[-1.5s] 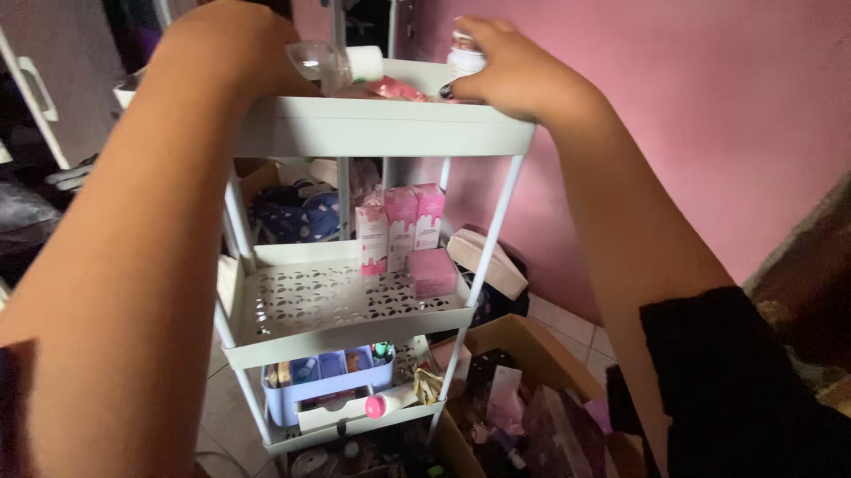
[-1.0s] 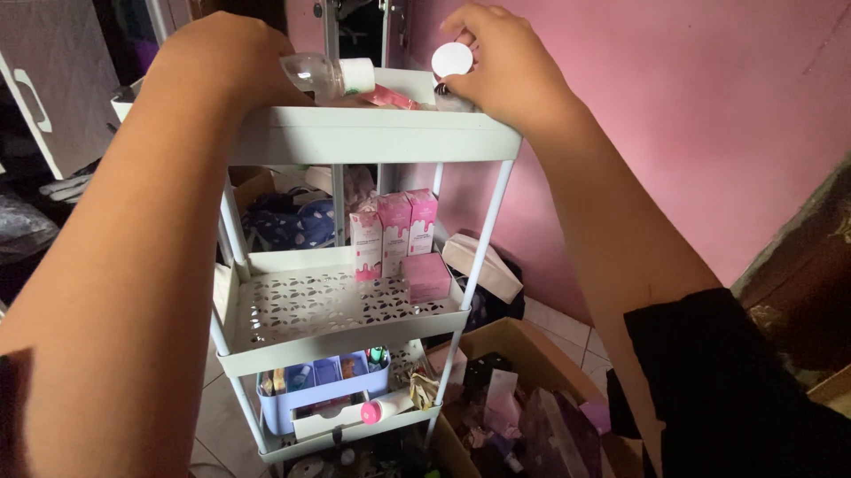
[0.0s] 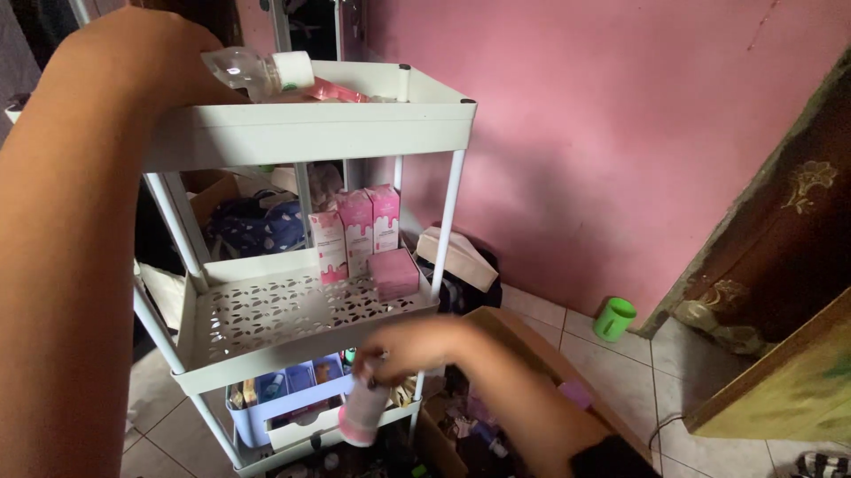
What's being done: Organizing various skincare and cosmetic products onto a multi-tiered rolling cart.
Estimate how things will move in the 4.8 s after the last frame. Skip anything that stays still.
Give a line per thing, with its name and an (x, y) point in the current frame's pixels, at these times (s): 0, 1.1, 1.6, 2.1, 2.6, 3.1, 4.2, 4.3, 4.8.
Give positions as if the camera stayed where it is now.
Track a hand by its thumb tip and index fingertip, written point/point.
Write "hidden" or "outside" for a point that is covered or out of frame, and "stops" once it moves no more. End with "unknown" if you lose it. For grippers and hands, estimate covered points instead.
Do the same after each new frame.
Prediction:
white and pink pill bottle: (363, 409) (368, 382) stops
clear mouthwash bottle: (237, 70) (248, 70) (233, 69) (217, 53) (167, 52) (231, 56) (374, 410) (387, 418) (395, 374)
left hand: (235, 110)/(222, 62) (241, 107)/(232, 41) (232, 112)/(212, 61) (233, 93)/(204, 37) (232, 38)/(218, 41) (230, 38)/(250, 60) (379, 427)/(371, 399) (387, 420)/(386, 408) (397, 377)/(373, 365)
right hand: (376, 378)/(359, 377) (356, 414)/(349, 386) (336, 55)/(313, 26) (279, 108)/(286, 122) (273, 109)/(287, 107) (287, 110)/(297, 124) (295, 124)/(297, 125) (294, 124)/(298, 123) (305, 105)/(315, 119)

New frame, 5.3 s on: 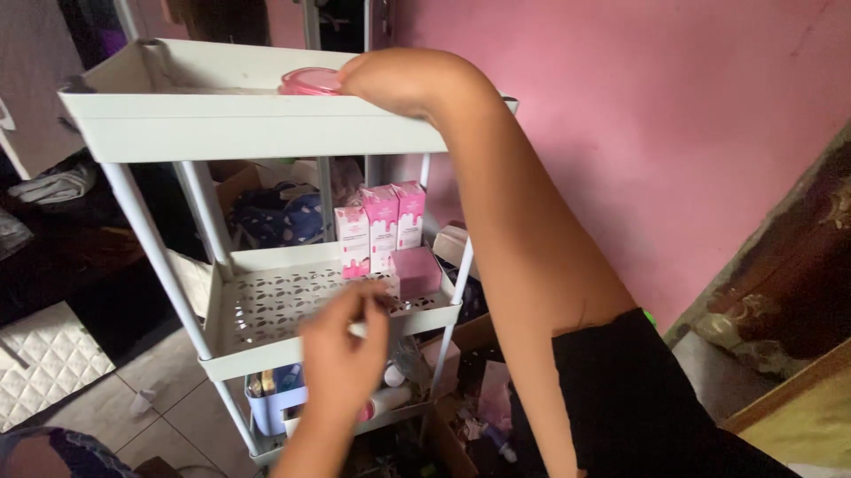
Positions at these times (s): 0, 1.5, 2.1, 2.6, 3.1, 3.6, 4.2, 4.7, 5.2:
small yellow and gold-capped bottles: hidden hidden (394, 47) (426, 384) (359, 373) (351, 355) (339, 357) (321, 359) (321, 359)
left hand: (375, 304)/(382, 286) (309, 83)/(304, 98) outside (356, 396)/(352, 384) (318, 366)/(322, 369) (317, 391)/(305, 357) (356, 367)/(352, 337) (241, 49)/(218, 10) (288, 88)/(288, 106)
right hand: (343, 96)/(333, 105) (350, 90)/(349, 91) (422, 18)/outside (443, 363)/(439, 336) (368, 360)/(370, 352) (375, 326)/(369, 339) (383, 370)/(371, 338) (433, 60)/(422, 48) (340, 102)/(335, 51)

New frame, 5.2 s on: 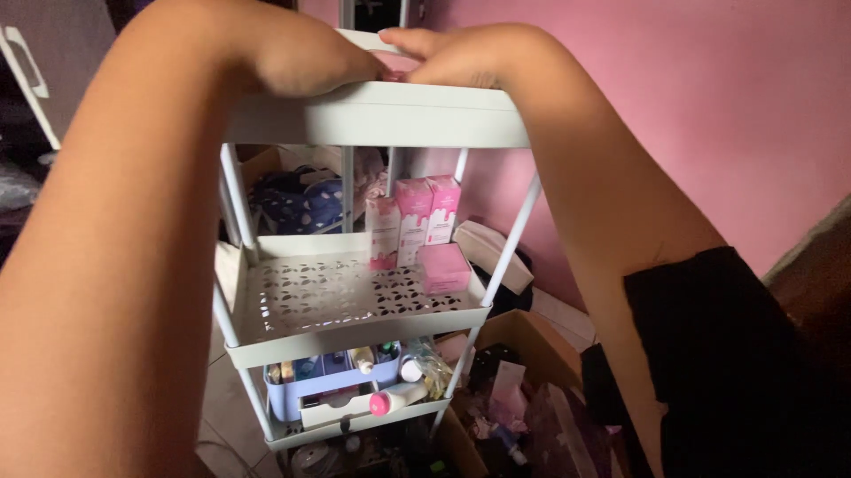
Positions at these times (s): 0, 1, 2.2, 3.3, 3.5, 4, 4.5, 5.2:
pink oval plastic container: (392, 69) (394, 58) (437, 21) (403, 314) (389, 341) (383, 352) (388, 358) (388, 363)
left hand: (372, 89)/(361, 104) (385, 64)/(331, 62) (387, 81)/outside (390, 315)/(379, 285) (367, 356)/(371, 319) (369, 371)/(368, 332) (367, 380)/(371, 339) (370, 388)/(373, 345)
right hand: (399, 100)/(392, 46) (402, 92)/(383, 50) (422, 18)/(406, 11) (433, 65)/(423, 66) (443, 102)/(456, 94) (461, 103)/(490, 94) (452, 83)/(480, 92) (445, 81)/(473, 92)

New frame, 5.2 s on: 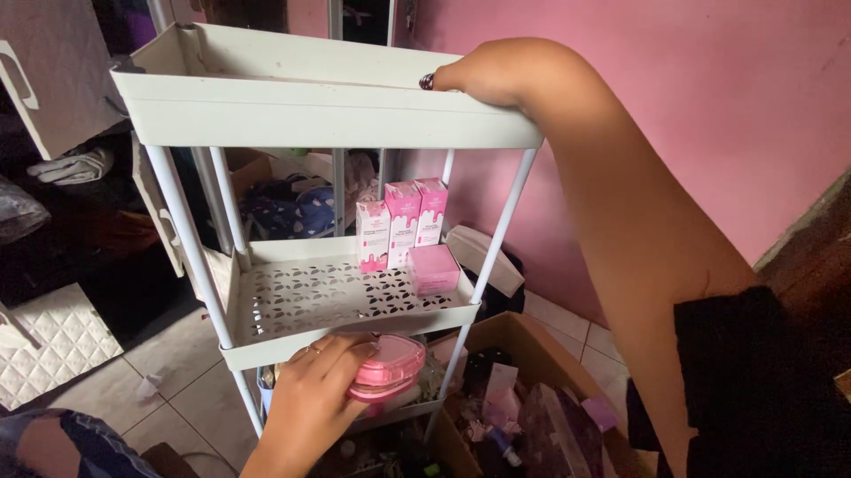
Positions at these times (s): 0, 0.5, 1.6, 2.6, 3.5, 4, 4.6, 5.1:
right hand: (433, 87)/(460, 96) (441, 71)/(463, 90) (414, 139)/(425, 111) (372, 44)/(363, 77) (361, 88)/(349, 102) (351, 100)/(382, 121) (338, 66)/(385, 104) (352, 72)/(384, 108)

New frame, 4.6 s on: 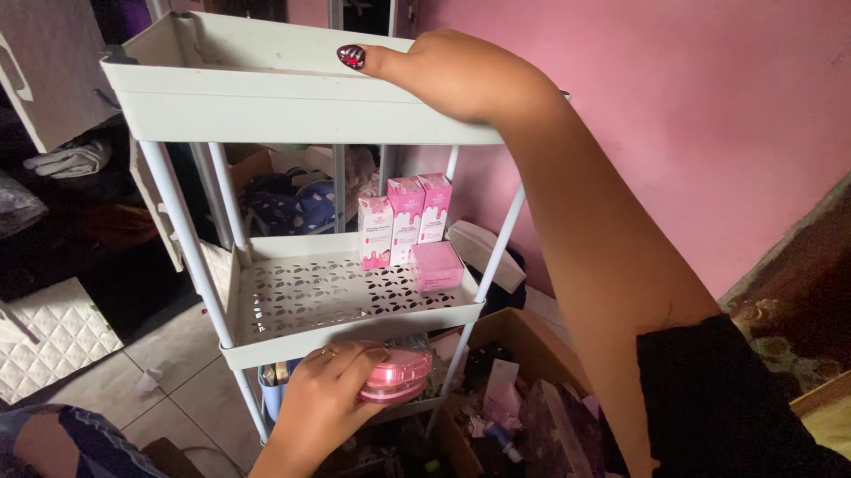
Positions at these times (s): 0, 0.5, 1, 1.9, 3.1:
pink oval plastic container: (394, 376) (392, 377) (375, 391) (318, 364) (318, 357)
left hand: (382, 398)/(377, 358) (384, 398)/(377, 361) (359, 413)/(364, 380) (309, 383)/(299, 355) (354, 403)/(346, 360)
right hand: (351, 55)/(397, 96) (365, 62)/(395, 100) (401, 148)/(395, 119) (430, 376)/(428, 365) (420, 417)/(417, 417)

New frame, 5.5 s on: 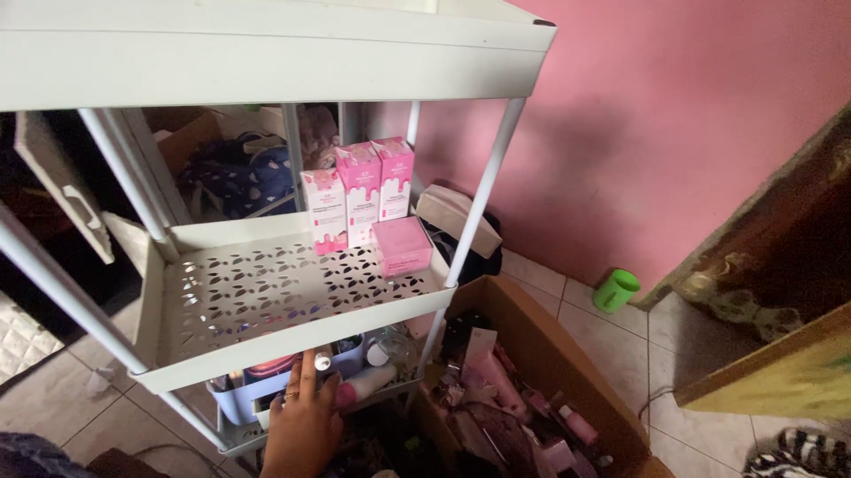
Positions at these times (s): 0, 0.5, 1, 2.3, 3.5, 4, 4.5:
translucent purple cosmetic pouch: hidden hidden (488, 433) (558, 413) stops
pink cosmetic tube: (499, 380) (499, 380) (499, 380) (524, 377) (520, 379) (511, 383) (507, 380)
left hand: (337, 417)/(337, 371) (342, 417)/(337, 373) (455, 425)/(446, 394) (452, 401)/(452, 360) (461, 416)/(456, 373) (452, 455)/(449, 421) (449, 455)/(447, 424)

